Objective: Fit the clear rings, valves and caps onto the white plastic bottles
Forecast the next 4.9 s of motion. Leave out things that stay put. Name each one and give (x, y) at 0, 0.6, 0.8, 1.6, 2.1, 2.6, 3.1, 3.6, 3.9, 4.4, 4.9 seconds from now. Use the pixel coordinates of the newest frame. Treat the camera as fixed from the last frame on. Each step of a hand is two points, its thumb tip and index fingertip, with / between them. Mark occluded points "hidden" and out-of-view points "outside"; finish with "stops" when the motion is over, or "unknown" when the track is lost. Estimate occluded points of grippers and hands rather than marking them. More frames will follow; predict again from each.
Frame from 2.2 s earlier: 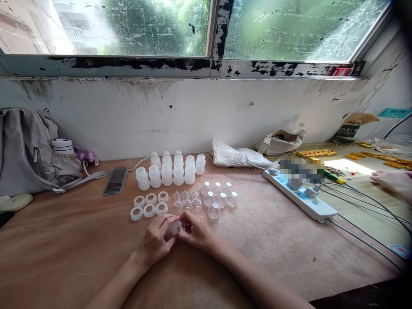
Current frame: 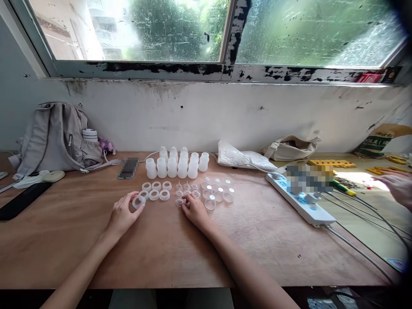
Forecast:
white plastic bottle: (184, 154) (184, 154) (184, 154) (184, 154) (183, 149) (167, 196) (179, 215) (171, 231) (165, 230) (167, 212) (167, 212)
clear dome cap: (184, 149) (184, 149) (184, 149) (186, 148) (187, 139) (180, 185) (192, 204) (194, 209) (205, 195) (225, 188) (220, 203)
white plastic screw ring: hidden hidden hidden hidden (186, 143) (176, 188) (188, 209) (188, 216) (183, 215) (173, 193) (172, 194)
clear silicone nipple valve: hidden hidden hidden hidden hidden hidden hidden hidden (188, 210) (175, 186) (175, 187)
left hand: (143, 204)/(139, 194) (149, 201)/(143, 191) (162, 195)/(163, 191) (170, 202)/(175, 200) (171, 204)/(175, 202) (170, 202)/(163, 187) (181, 225)/(184, 205) (176, 226)/(190, 224) (169, 220)/(188, 227) (169, 200)/(179, 200) (170, 201)/(178, 199)
right hand: (183, 204)/(182, 200) (183, 203)/(181, 200) (185, 202)/(182, 200) (184, 151)/(185, 147) (186, 140)/(188, 137) (180, 187)/(182, 183) (186, 199)/(194, 209) (192, 202)/(193, 211) (210, 185)/(205, 194) (221, 181)/(227, 180) (222, 200)/(225, 198)

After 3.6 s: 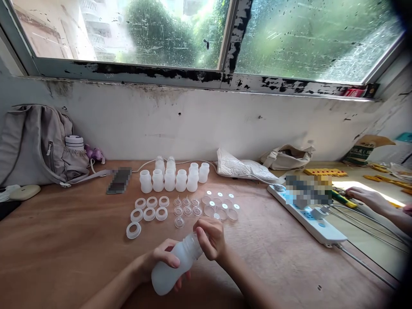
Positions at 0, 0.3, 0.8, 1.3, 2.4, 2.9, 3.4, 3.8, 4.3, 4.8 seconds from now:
white plastic bottle: (171, 270) (164, 269) (165, 241) (166, 240) (171, 259) (171, 271) (167, 255) (173, 234) (171, 230) (173, 238)
clear dome cap: (200, 239) (212, 219) (231, 208) (226, 224) stops
white plastic screw ring: (192, 246) (185, 246) (172, 216) (171, 217) (183, 232) (186, 239) (181, 226) (183, 223) (187, 222) (187, 222)
clear silicone nipple valve: hidden (192, 239) (175, 206) (175, 207) (188, 227) (189, 234) (184, 222) (186, 221) (193, 216) (193, 216)
left hand: (178, 263)/(195, 258) (169, 255)/(192, 262) (168, 226)/(179, 223) (169, 227)/(179, 223) (182, 265)/(184, 259) (174, 279)/(188, 266) (179, 258)/(182, 251) (180, 244)/(178, 222) (176, 239)/(172, 221) (175, 236)/(178, 238)
right hand: (197, 230)/(198, 241) (217, 207)/(210, 216) (227, 199)/(232, 196) (227, 220)/(230, 216) (175, 226)/(189, 235) (176, 235)/(190, 242) (175, 226)/(178, 230) (175, 223)/(178, 221) (184, 211)/(187, 217) (184, 213)/(186, 218)

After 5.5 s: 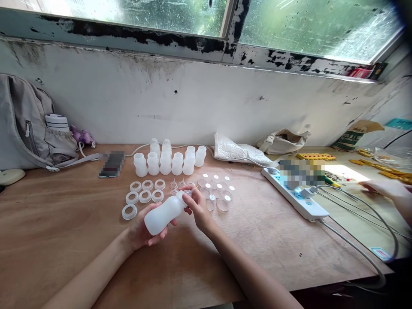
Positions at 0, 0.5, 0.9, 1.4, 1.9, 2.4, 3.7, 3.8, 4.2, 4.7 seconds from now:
white plastic bottle: (163, 215) (161, 213) (161, 214) (161, 212) (164, 212) (165, 214) (169, 214) (168, 211) (159, 196) (158, 195)
white plastic screw ring: (182, 198) (180, 195) (181, 196) (181, 195) (182, 194) (183, 196) (186, 191) (190, 192) (180, 206) (174, 219)
clear silicone nipple valve: (188, 193) (186, 190) (187, 191) (187, 191) (187, 188) (189, 190) (191, 186) (193, 186) (180, 198) (174, 214)
left hand: (160, 202)/(174, 224) (159, 200)/(175, 217) (159, 200)/(174, 216) (158, 201)/(175, 216) (160, 201)/(175, 215) (162, 201)/(176, 218) (165, 205)/(178, 212) (165, 207)/(176, 207) (156, 196)/(165, 194) (165, 202)/(158, 189)
right hand: (183, 194)/(181, 192) (187, 191)/(184, 188) (189, 188)/(189, 193) (190, 187)/(185, 187) (190, 189)/(188, 178) (193, 186)/(189, 182) (195, 183)/(198, 176) (196, 182)/(200, 175) (179, 198)/(179, 192) (172, 207)/(173, 201)

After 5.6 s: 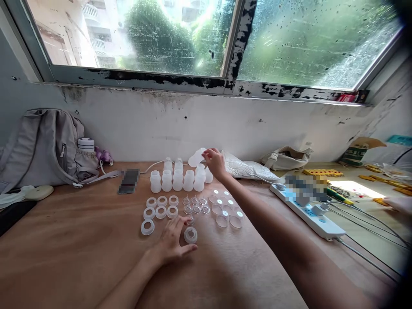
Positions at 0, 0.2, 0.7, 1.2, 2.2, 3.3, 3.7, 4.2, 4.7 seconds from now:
white plastic bottle: (197, 158) (192, 165) (190, 170) stops
white plastic screw ring: (191, 234) (190, 236) (184, 229) (178, 224) (184, 230) (164, 224) stops
clear silicone nipple valve: (191, 230) (191, 233) (186, 226) (183, 222) (190, 230) (199, 217) stops
left hand: (195, 247)/(193, 222) (194, 245)/(194, 230) (188, 236)/(188, 223) (180, 226)/(183, 215) (185, 238)/(189, 224) (166, 227)/(162, 213) (167, 223)/(165, 212) (171, 220)/(166, 206) (169, 217)/(169, 208)
right hand: (204, 153)/(202, 154) (196, 161)/(194, 162) (193, 165)/(190, 167) (185, 229)/(183, 221) (193, 235)/(189, 229) (199, 219)/(197, 215) stops

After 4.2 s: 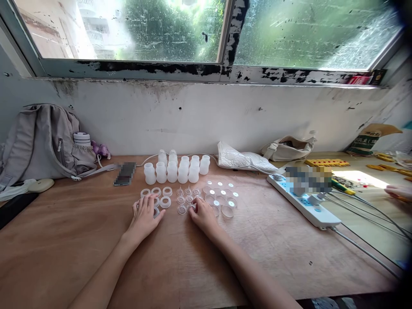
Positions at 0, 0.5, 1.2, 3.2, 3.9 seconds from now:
white plastic bottle: (173, 158) (173, 158) (173, 158) (179, 223) (182, 224)
clear dome cap: (173, 151) (173, 151) (173, 151) (205, 212) (210, 217)
left hand: (162, 209)/(159, 196) (160, 207)/(161, 198) (165, 210)/(172, 208) (181, 233)/(176, 226) (176, 223)/(182, 236)
right hand: (193, 207)/(192, 206) (193, 207)/(191, 207) (179, 155)/(179, 148) (204, 197)/(205, 215) (211, 206)/(207, 217)

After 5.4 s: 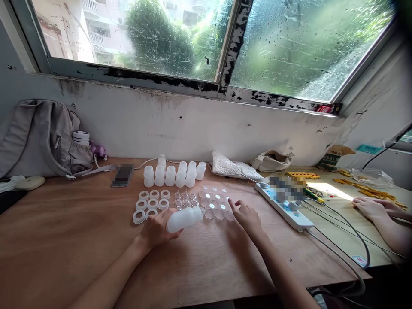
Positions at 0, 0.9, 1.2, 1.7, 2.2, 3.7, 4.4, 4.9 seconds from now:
white plastic bottle: (181, 220) (177, 218) (180, 217) (178, 215) (173, 211) (166, 199) (172, 201) (179, 193)
screw ring with clear nipple: (198, 213) (194, 206) (195, 208) (192, 202) (189, 200) (191, 196) (179, 224) (179, 224)
left hand: (179, 228)/(177, 212) (181, 228)/(173, 224) (183, 227)/(177, 227) (173, 214)/(180, 227) (173, 216)/(171, 223) (170, 209)/(165, 209) (172, 209)/(167, 199) (168, 206)/(160, 191)
right hand: (230, 200)/(235, 207) (188, 197)/(192, 207) (192, 198)/(195, 209) (192, 200)/(191, 195) (198, 196)/(194, 196) (200, 192)/(199, 197) (185, 207)/(186, 197) (193, 196)/(193, 195)

